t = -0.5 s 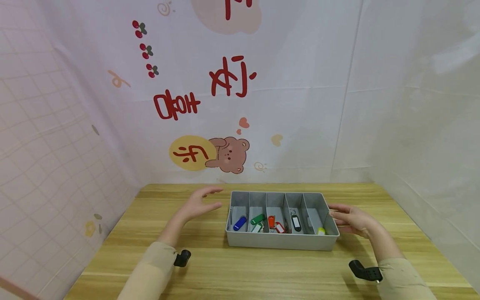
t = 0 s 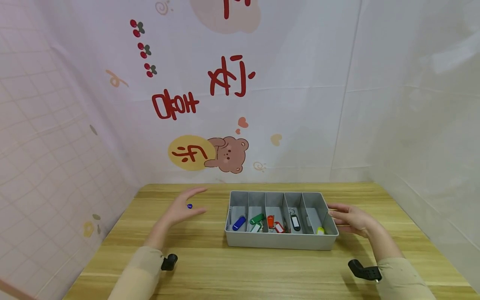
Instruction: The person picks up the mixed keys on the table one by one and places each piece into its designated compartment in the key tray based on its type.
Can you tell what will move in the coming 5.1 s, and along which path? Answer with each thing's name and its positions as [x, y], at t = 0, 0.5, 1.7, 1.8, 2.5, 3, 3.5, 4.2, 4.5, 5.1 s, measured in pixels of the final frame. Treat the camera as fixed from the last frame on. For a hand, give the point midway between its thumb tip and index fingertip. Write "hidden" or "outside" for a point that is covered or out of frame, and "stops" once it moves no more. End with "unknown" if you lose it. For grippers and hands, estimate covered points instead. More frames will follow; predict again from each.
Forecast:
key with blue tag: [189, 207] [189, 207] [185, 212] [185, 212] [187, 213] [188, 216] [189, 217] [190, 218] [191, 219] [192, 215]
left hand: [207, 200] [195, 205] [183, 217] [183, 217] [183, 218] [183, 220] [184, 222] [186, 225] [186, 224] [187, 215]

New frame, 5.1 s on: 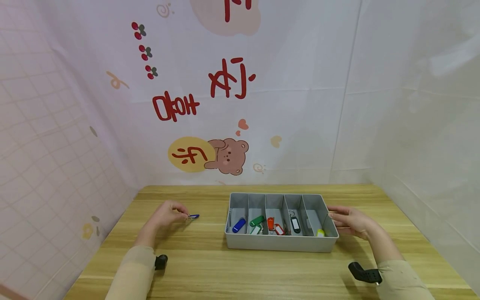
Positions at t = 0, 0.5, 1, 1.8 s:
key with blue tag: [192, 217] [193, 213] [198, 206] [207, 198]
left hand: [187, 217] [188, 210] [194, 204] [204, 194]

